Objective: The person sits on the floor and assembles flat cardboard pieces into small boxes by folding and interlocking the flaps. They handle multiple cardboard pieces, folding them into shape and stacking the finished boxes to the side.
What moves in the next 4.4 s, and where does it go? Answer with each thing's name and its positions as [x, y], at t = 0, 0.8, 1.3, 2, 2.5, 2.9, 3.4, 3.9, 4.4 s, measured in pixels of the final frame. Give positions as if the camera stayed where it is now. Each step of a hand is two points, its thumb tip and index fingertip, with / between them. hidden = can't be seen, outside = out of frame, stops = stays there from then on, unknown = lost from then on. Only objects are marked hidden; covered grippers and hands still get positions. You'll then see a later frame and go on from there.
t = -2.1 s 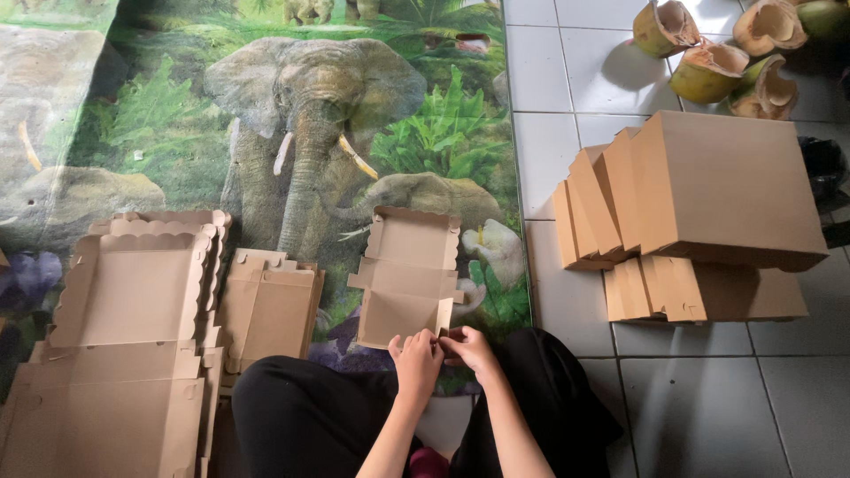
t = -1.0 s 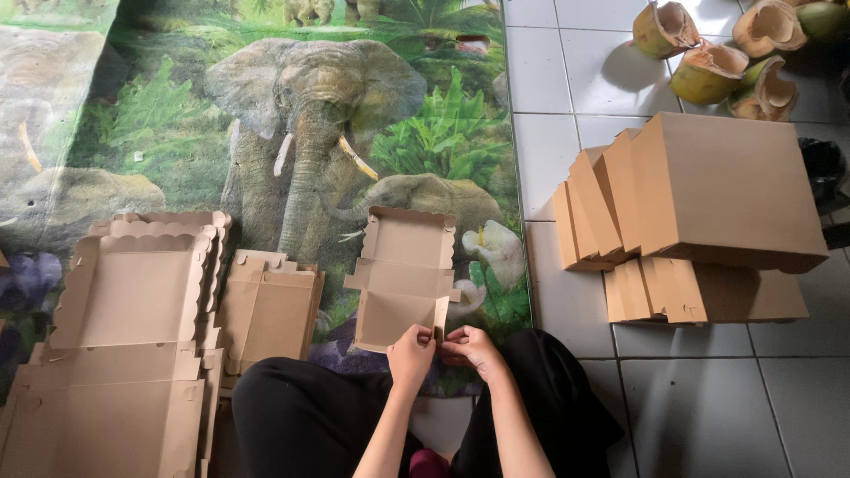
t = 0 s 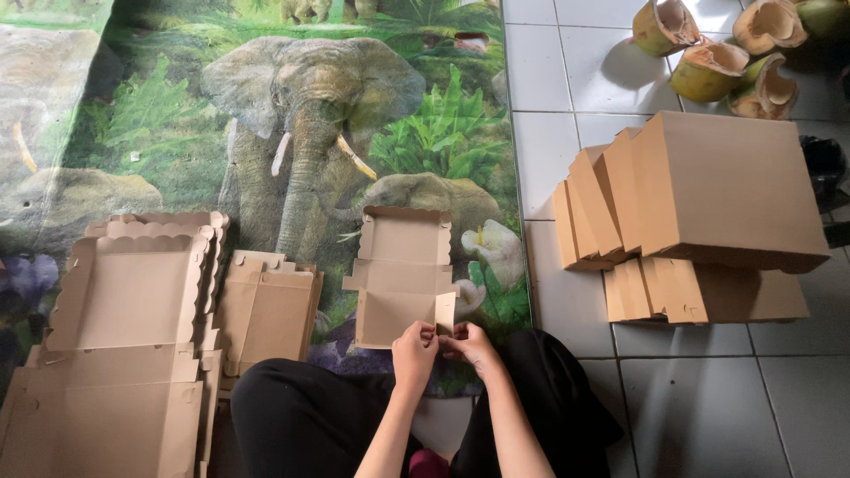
left hand: [434, 340]/[431, 332] [440, 339]/[436, 335] [430, 340]/[431, 351] [438, 343]/[434, 334] [432, 341]/[429, 334] [436, 344]/[429, 332] [433, 347]/[433, 338] [437, 347]/[436, 342] [386, 335]/[373, 319]
right hand: [438, 337]/[450, 331] [443, 337]/[450, 333] [438, 338]/[452, 335] [437, 335]/[446, 331] [437, 336]/[446, 332] [436, 337]/[447, 334] [435, 341]/[451, 336] [441, 347]/[449, 356] [448, 345]/[454, 357]

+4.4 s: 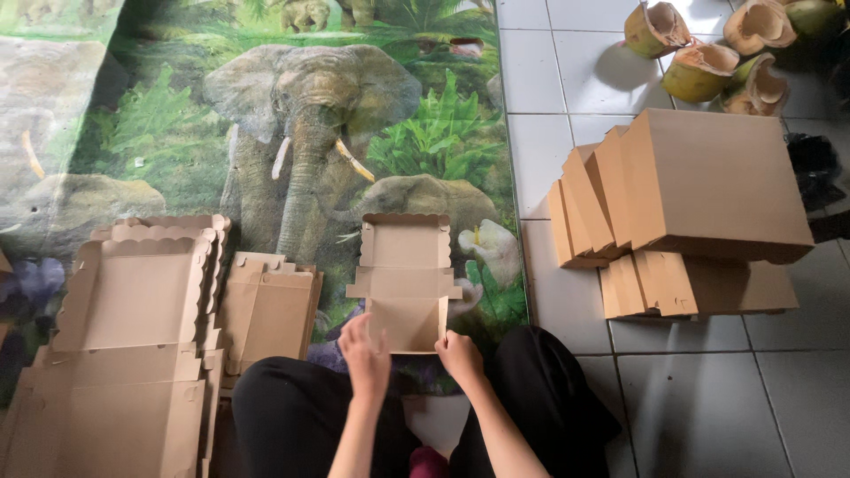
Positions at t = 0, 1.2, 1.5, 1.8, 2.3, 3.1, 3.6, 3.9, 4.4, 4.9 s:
small brown cardboard box with scalloped lid: [405, 287] [411, 311] [417, 308] [415, 309] [414, 310] [416, 308] [418, 308] [418, 307] [416, 315] [416, 316]
left hand: [382, 331]/[370, 316] [379, 333]/[380, 337] [379, 334]/[378, 333] [382, 339]/[379, 345] [383, 331]/[381, 345] [380, 335]/[382, 339] [383, 335]/[375, 346] [379, 332]/[375, 345] [382, 330]/[379, 337] [379, 331]/[375, 337]
right hand: [444, 342]/[451, 353] [444, 337]/[463, 346] [376, 309]/[391, 303] [346, 312]/[369, 288] [351, 312]/[361, 297] [351, 329]/[363, 288] [370, 298]/[374, 289] [383, 293]/[388, 287] [384, 331]/[387, 327] [384, 334]/[387, 332]

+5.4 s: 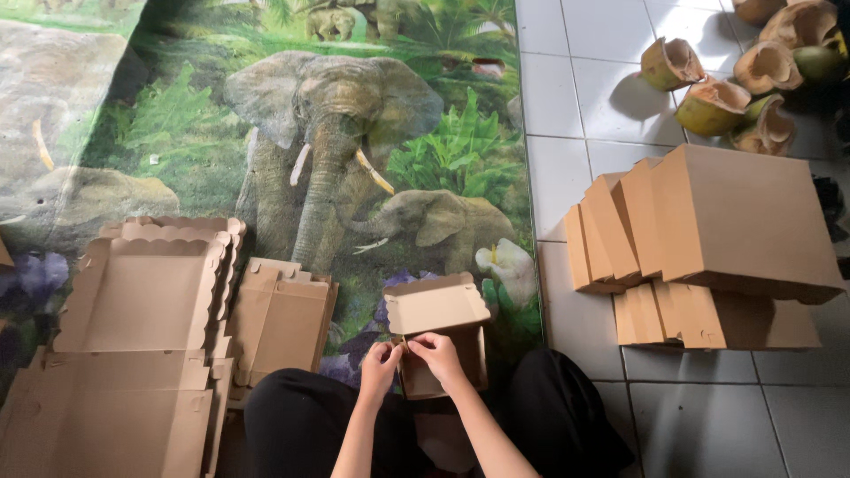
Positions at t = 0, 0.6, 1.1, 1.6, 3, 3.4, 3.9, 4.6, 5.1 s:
left hand: [400, 346]/[399, 354] [402, 349]/[399, 354] [385, 343]/[396, 346] [394, 353]/[401, 345] [473, 340]/[469, 329] [465, 349]/[459, 336] [457, 380]/[467, 349] [467, 379]/[474, 361] [460, 337]/[454, 339]
right hand: [409, 344]/[408, 345] [407, 343]/[403, 344] [405, 336]/[424, 352] [403, 342]/[407, 355] [471, 330]/[468, 339] [475, 326]/[479, 330] [474, 345]/[478, 346] [470, 346]/[474, 346] [464, 348]/[469, 345]

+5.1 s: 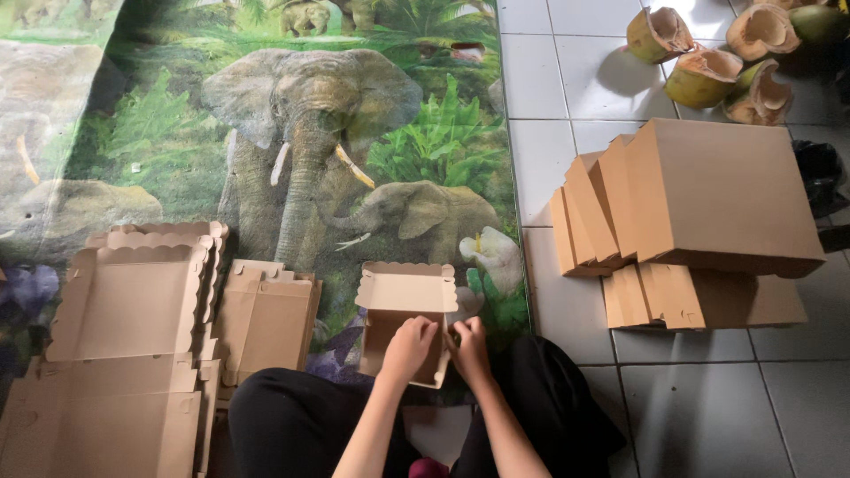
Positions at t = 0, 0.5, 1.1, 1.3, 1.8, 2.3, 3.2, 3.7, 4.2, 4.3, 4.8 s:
small brown cardboard box with scalloped lid: [405, 321] [402, 325] [414, 322] [415, 322] [414, 322] [413, 322] [412, 323] [412, 323] [416, 319] [421, 316] [440, 296]
left hand: [436, 326]/[432, 329] [436, 335]/[432, 332] [447, 336]/[445, 331] [448, 338]/[449, 332] [448, 338]/[449, 330] [445, 329]/[444, 329] [445, 331]/[442, 332] [437, 330]/[433, 340] [429, 330]/[428, 323] [401, 329]/[401, 321] [379, 343]/[364, 327]
right hand: [444, 336]/[449, 333] [441, 341]/[451, 331] [450, 332]/[459, 324] [449, 333]/[458, 325] [454, 331]/[458, 325] [449, 331]/[455, 325] [447, 333]/[453, 323] [443, 330]/[456, 326] [453, 335]/[461, 344] [458, 332]/[466, 341] [459, 314]/[459, 332]

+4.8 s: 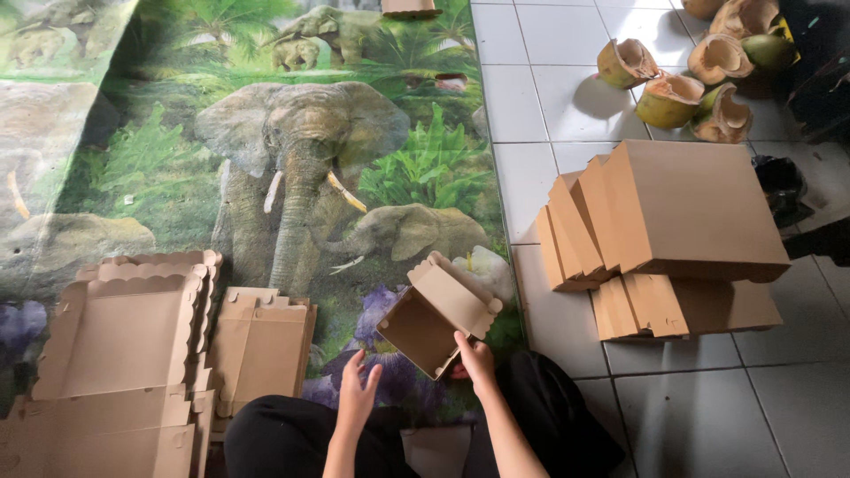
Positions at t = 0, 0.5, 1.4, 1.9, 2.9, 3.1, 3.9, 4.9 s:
small brown cardboard box with scalloped lid: [436, 316] [429, 321] [430, 314] [430, 312] [398, 347] [398, 342] [411, 343] [411, 340]
left hand: [378, 365]/[362, 350] [395, 373]/[378, 348] [396, 369]/[373, 345] [400, 298]/[391, 284] [356, 336]/[357, 340] [353, 348]/[355, 347] [422, 404]/[412, 413] [422, 394]/[420, 394]
right hand: [456, 333]/[456, 351] [450, 349]/[450, 364] [464, 339]/[468, 332] [464, 341]/[471, 337] [461, 342]/[451, 333] [469, 345]/[462, 329] [443, 384]/[446, 369] [433, 385]/[442, 386]

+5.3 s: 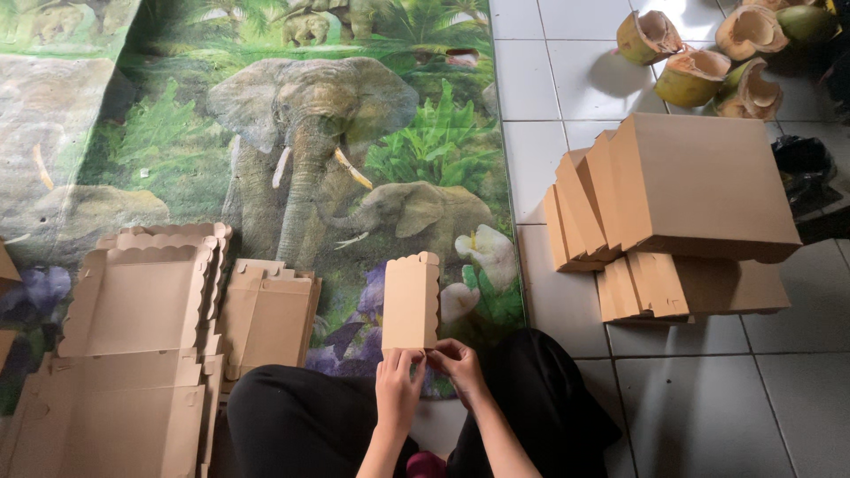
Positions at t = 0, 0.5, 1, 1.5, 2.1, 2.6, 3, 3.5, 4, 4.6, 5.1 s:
small brown cardboard box with scalloped lid: [410, 307] [410, 305] [410, 305] [412, 307] [415, 309] [413, 311] [413, 312] [417, 310] [419, 310] [423, 309] [424, 327]
left hand: [423, 360]/[419, 360] [423, 355]/[419, 355] [423, 357]/[421, 354] [426, 360]/[422, 360] [427, 359]/[403, 321] [429, 364]/[404, 323] [426, 358]/[399, 324] [432, 352]/[401, 322] [434, 354]/[403, 323] [434, 352]/[406, 319] [383, 346]/[391, 310]
right hand: [429, 353]/[432, 351] [430, 353]/[431, 350] [429, 354]/[429, 349] [430, 354]/[428, 352] [427, 362]/[432, 357] [423, 371]/[426, 359] [422, 366]/[424, 367] [422, 363]/[428, 359] [427, 357]/[433, 352] [421, 364]/[424, 365] [450, 313]/[470, 293]

